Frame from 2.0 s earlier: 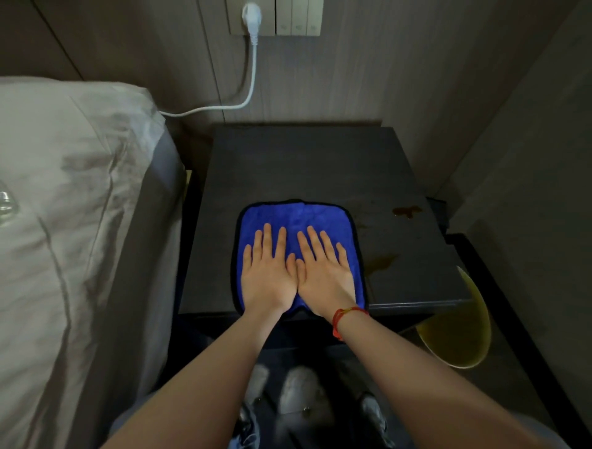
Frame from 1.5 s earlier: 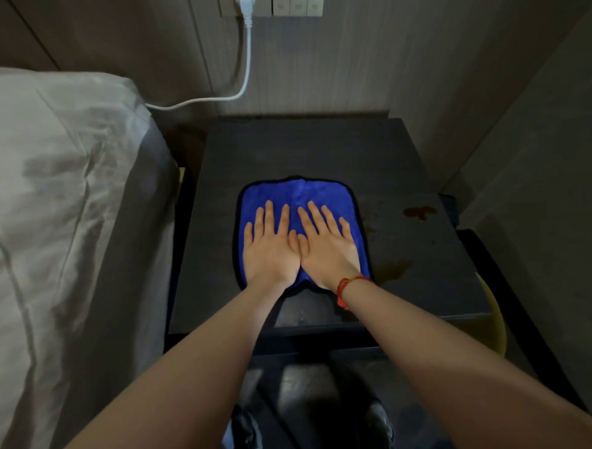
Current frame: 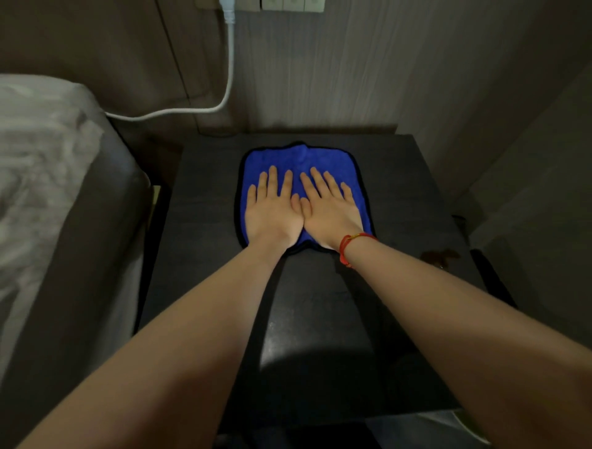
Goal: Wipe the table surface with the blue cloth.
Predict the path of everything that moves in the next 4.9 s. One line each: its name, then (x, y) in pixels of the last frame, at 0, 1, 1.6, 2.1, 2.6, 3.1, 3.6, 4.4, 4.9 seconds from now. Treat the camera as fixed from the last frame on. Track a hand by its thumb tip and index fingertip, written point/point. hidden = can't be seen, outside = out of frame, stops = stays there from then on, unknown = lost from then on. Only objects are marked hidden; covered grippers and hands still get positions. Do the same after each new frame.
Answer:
blue cloth with black trim: (302, 196) (332, 346) (333, 266) (335, 186) (335, 172) (346, 217) (372, 311) (368, 248) (363, 173)
left hand: (294, 192)/(285, 166) (322, 340)/(309, 291) (323, 259)/(311, 223) (327, 180)/(316, 155) (327, 166)/(316, 143) (339, 212)/(325, 183) (362, 306)/(348, 264) (359, 241)/(347, 208) (356, 166)/(345, 144)
right hand: (300, 196)/(306, 170) (330, 345)/(336, 298) (331, 264)/(335, 230) (334, 184)/(337, 161) (334, 169)/(338, 147) (344, 215)/(349, 189) (366, 309)/(372, 269) (363, 245)/(368, 214) (363, 170)/(365, 149)

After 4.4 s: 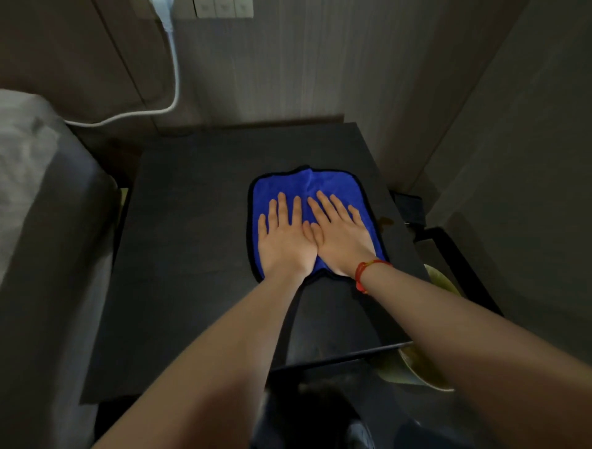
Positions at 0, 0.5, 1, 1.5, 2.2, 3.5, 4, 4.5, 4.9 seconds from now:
blue cloth with black trim: (314, 223) (312, 160) (318, 165) (337, 234) (347, 270) (334, 150) (341, 183) (366, 271) (384, 318)
left hand: (305, 217)/(293, 190) (304, 153)/(293, 135) (310, 161)/(299, 142) (330, 230)/(316, 201) (338, 264)/(323, 231) (333, 140)/(323, 123) (346, 180)/(335, 157) (374, 268)/(361, 233) (385, 318)/(373, 275)
right hand: (309, 221)/(313, 193) (310, 156)/(313, 138) (315, 163)/(319, 144) (335, 232)/(340, 204) (342, 267)/(346, 233) (339, 143)/(341, 127) (349, 182)/(354, 161) (378, 272)/(383, 240) (387, 323)/(395, 283)

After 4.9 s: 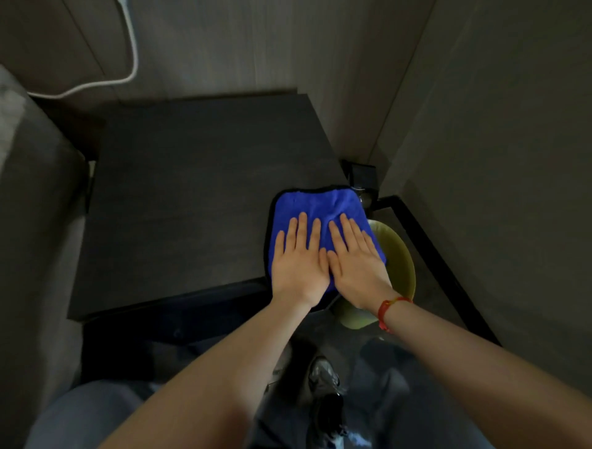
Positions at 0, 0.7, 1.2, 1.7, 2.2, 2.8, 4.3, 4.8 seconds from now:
blue cloth with black trim: (324, 245) (321, 241) (285, 253) (222, 264) (178, 272) (186, 275) (235, 260) (302, 187)
left hand: (324, 244)/(314, 211) (308, 266)/(318, 215) (276, 286)/(283, 247) (206, 282)/(206, 237) (163, 299)/(149, 245) (139, 308)/(141, 270) (209, 243)/(208, 231) (271, 166)/(274, 160)
right hand: (326, 249)/(334, 218) (356, 267)/(352, 217) (313, 284)/(302, 245) (254, 281)/(244, 261) (213, 288)/(203, 272) (258, 298)/(237, 272) (252, 234)/(264, 232) (317, 172)/(324, 166)

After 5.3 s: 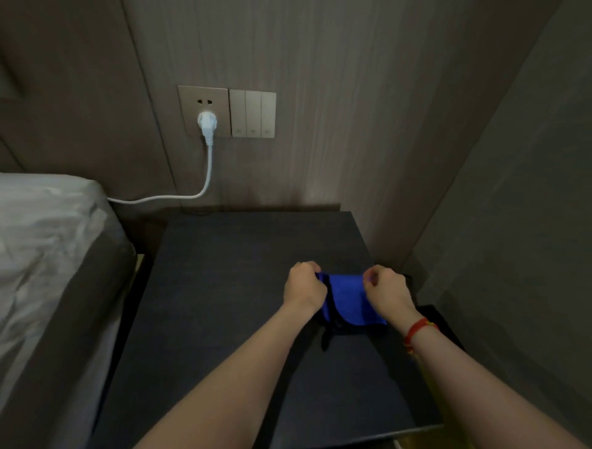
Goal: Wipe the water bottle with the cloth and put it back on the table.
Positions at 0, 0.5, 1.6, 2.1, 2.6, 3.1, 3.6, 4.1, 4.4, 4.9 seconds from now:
blue cloth with black trim: (352, 302) (350, 301) (350, 301) (350, 301) (350, 301) (349, 301) (345, 299) (340, 236) (347, 192) (331, 240)
clear water bottle with green cap: outside outside outside (61, 274) (210, 274) (251, 290) (248, 293) (266, 274) (268, 254) (287, 250)
left hand: (311, 280)/(317, 268) (119, 240)/(130, 224) outside outside (202, 255)/(202, 262) (262, 271)/(262, 271) (260, 276)/(262, 274) (276, 265)/(285, 257) (262, 236)/(283, 222) (309, 281)/(343, 211)
right hand: (366, 278)/(362, 277) (146, 231)/(154, 231) outside outside (292, 291)/(302, 318) (330, 301)/(339, 299) (346, 292)/(346, 304) (363, 213)/(386, 214) (387, 160)/(342, 185) (325, 174)/(281, 169)

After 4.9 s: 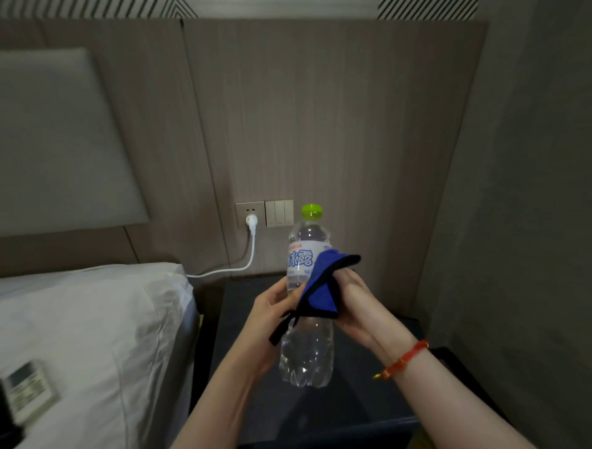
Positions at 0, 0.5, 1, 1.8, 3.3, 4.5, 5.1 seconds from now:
blue cloth with black trim: (322, 285) (335, 235) (310, 298) (321, 346) (314, 250) (316, 370) (302, 337)
clear water bottle with green cap: (308, 296) (318, 296) (302, 267) (299, 281) (316, 315) (277, 289) (276, 293)
left hand: (311, 291)/(321, 275) (329, 296)/(330, 279) (293, 261)/(311, 256) (311, 265)/(318, 267) (303, 279)/(332, 295) (263, 271)/(292, 271) (273, 278)/(303, 276)
right hand: (317, 262)/(302, 261) (351, 207)/(334, 225) (291, 294)/(304, 239) (301, 340)/(305, 305) (311, 234)/(296, 254) (298, 357)/(291, 341) (289, 330)/(287, 275)

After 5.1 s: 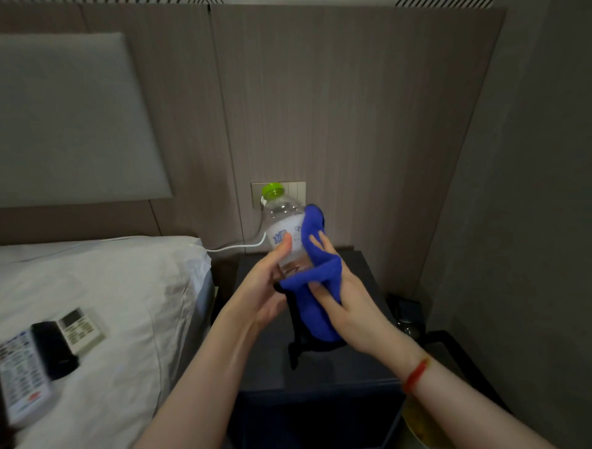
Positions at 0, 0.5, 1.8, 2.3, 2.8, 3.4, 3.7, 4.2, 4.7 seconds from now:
blue cloth with black trim: (314, 282) (318, 261) (307, 284) (309, 240) (301, 301) (317, 314) (317, 286) (323, 288) (319, 284)
clear water bottle with green cap: (292, 252) (304, 265) (286, 257) (309, 288) (284, 257) (283, 254) (276, 256) (271, 246) (289, 239)
left hand: (291, 238)/(316, 240) (301, 238)/(317, 236) (288, 237)/(304, 233) (301, 250)/(322, 252) (284, 240)/(291, 240) (281, 230)/(291, 235) (267, 232)/(288, 236) (283, 232)/(276, 231) (306, 239)/(282, 220)
right hand: (304, 277)/(303, 235) (316, 239)/(298, 249) (294, 270)/(291, 225) (309, 242)/(293, 205) (279, 298)/(283, 269) (296, 306)/(305, 286) (306, 290)/(311, 256) (327, 264)/(312, 269) (320, 265)/(317, 274)

